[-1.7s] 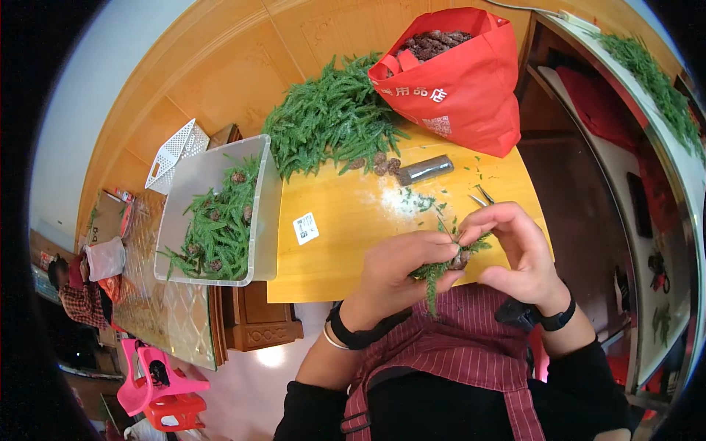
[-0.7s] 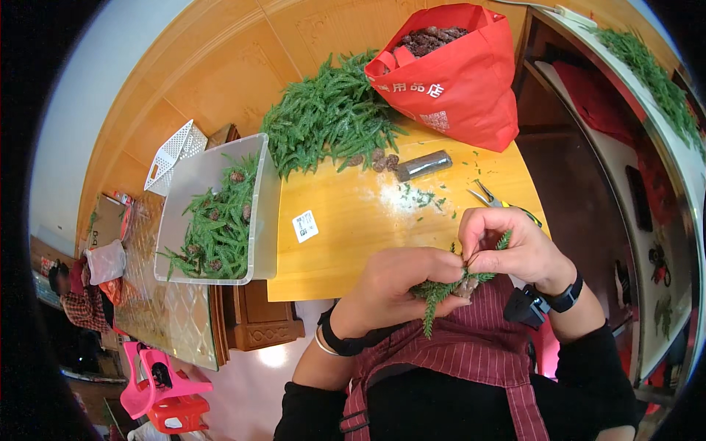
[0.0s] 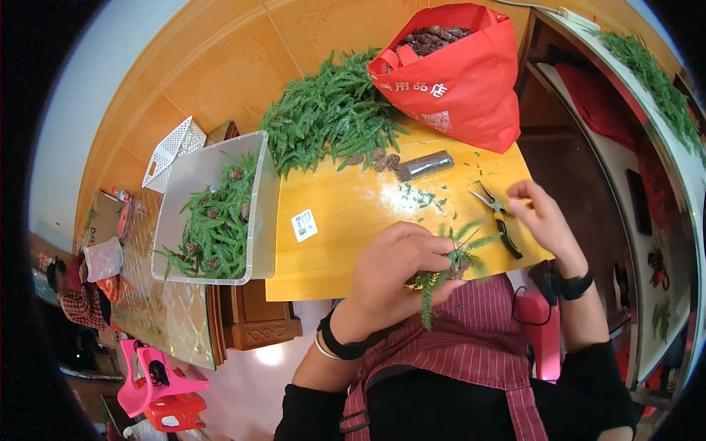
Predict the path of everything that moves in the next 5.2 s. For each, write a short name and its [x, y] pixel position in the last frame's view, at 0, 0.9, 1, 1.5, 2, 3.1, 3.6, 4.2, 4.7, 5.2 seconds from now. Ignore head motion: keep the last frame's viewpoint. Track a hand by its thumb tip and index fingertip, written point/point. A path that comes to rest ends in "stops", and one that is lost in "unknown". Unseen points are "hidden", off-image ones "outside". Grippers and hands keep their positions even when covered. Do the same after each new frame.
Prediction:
green pine sprig ornament with pinecone: [450, 265] [419, 295] [428, 300] [445, 314] [449, 305] [428, 277] [426, 283] [429, 282] [432, 276] [437, 252]
yellow and black needle-nose pliers: [500, 215] [512, 230] [515, 221] [486, 247] [466, 230] [494, 258] [485, 267] [484, 269] [488, 265] [486, 250]
left hand: [452, 280]/[443, 268] [406, 305]/[408, 253] [407, 309]/[417, 259] [428, 330]/[436, 282] [442, 327]/[441, 285] [428, 297]/[413, 262] [423, 306]/[417, 262] [426, 310]/[421, 260] [430, 303]/[423, 257] [441, 262]/[434, 246]
right hand: [510, 216]/[511, 195] [527, 257]/[515, 252] [516, 268]/[503, 249] [472, 293]/[473, 278] [474, 289]/[475, 270] [518, 281]/[529, 256] [513, 289]/[522, 257] [511, 293]/[521, 258] [512, 292]/[522, 260] [507, 275]/[528, 253]

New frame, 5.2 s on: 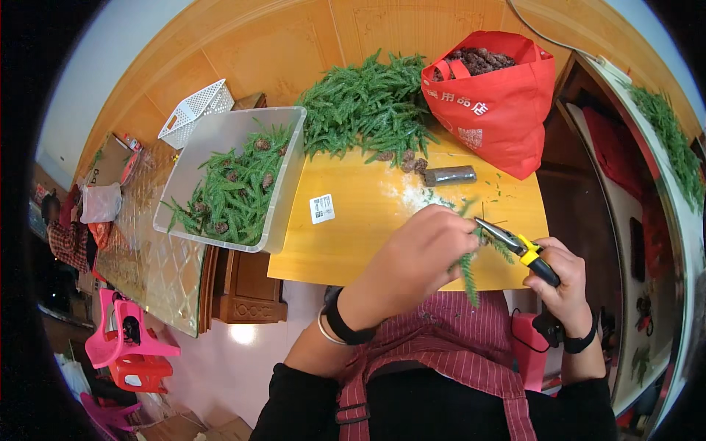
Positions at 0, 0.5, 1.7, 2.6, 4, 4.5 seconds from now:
green pine sprig ornament with pinecone: [468, 251] [458, 240] [465, 224] [447, 249] [441, 254] [429, 279]
yellow and black needle-nose pliers: [523, 250] [521, 250] [514, 237] [515, 241] [508, 245] [500, 255]
left hand: [467, 262]/[468, 244] [463, 257]/[459, 233] [449, 243]/[459, 233] [444, 268]/[437, 233] [437, 236]/[432, 213] [432, 253]/[435, 250]
right hand: [518, 287]/[539, 271] [530, 293]/[524, 274] [520, 277]/[537, 266] [525, 288]/[531, 260] [518, 292]/[525, 265] [512, 298]/[518, 270]

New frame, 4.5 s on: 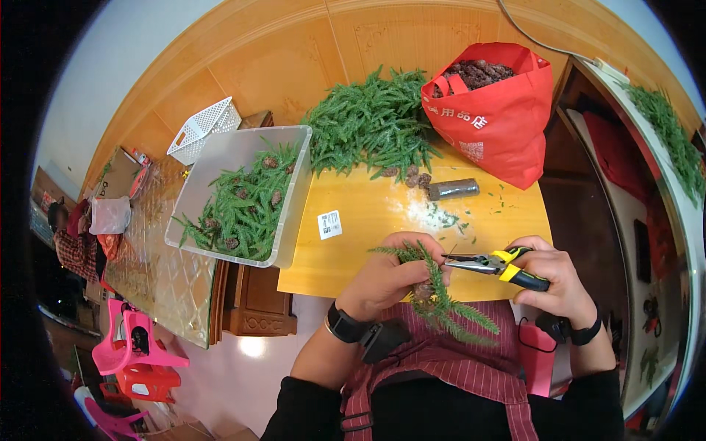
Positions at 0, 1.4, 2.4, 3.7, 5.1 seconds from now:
green pine sprig ornament with pinecone: [431, 291] [433, 297] [435, 287] [435, 297] [434, 276]

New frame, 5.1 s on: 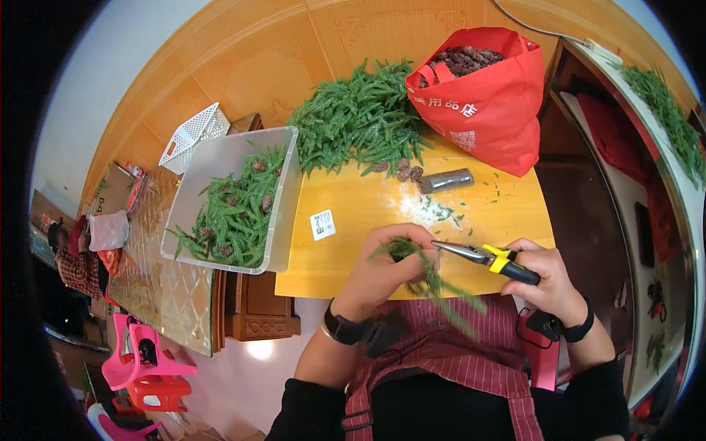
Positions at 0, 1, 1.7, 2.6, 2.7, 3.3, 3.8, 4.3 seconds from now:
green pine sprig ornament with pinecone: [427, 276] [425, 248] [422, 247] [422, 252] [421, 252] [423, 254] [429, 268] [427, 266]
yellow and black needle-nose pliers: [493, 259] [500, 254] [499, 255] [502, 257] [503, 258] [504, 272] [508, 288] [504, 285]
left hand: [432, 260]/[431, 252] [435, 253]/[432, 237] [432, 245]/[427, 236] [438, 260]/[427, 239] [438, 261]/[428, 240] [438, 263]/[433, 242] [441, 277]/[439, 262] [439, 275]/[436, 260]
right hand: [502, 300]/[511, 283] [510, 295]/[509, 272] [508, 298]/[510, 274] [510, 300]/[527, 280] [513, 303]/[532, 280] [528, 309]/[538, 289] [541, 308]/[531, 309] [529, 320]/[524, 307]

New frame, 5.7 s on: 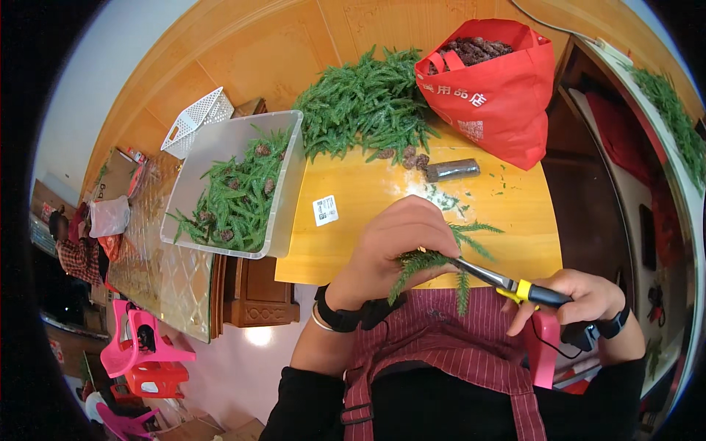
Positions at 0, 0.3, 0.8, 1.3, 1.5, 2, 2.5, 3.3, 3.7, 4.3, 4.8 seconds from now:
green pine sprig ornament with pinecone: [437, 259] [421, 253] [427, 248] [428, 247] [429, 247] [433, 257] [445, 261] [441, 261] [439, 258] [453, 246] [451, 253]
yellow and black needle-nose pliers: [516, 288] [538, 296] [513, 253] [512, 254] [513, 254] [518, 268] [523, 262] [521, 263] [522, 266] [534, 263] [524, 260]
left hand: [454, 267]/[452, 252] [444, 273]/[434, 253] [449, 259]/[439, 241] [447, 256]/[437, 238] [449, 258]/[438, 241] [456, 268]/[444, 257] [459, 272]/[455, 252] [465, 283]/[457, 254] [465, 279]/[457, 254] [450, 261]/[447, 246] [456, 265]/[454, 249]
right hand: [557, 318]/[527, 328] [573, 334]/[546, 329] [519, 307]/[536, 272] [517, 302]/[528, 272] [518, 302]/[532, 274] [521, 307]/[546, 284] [523, 303]/[545, 275] [523, 302]/[539, 276] [523, 301]/[545, 278] [530, 294]/[554, 272] [523, 295]/[542, 272]

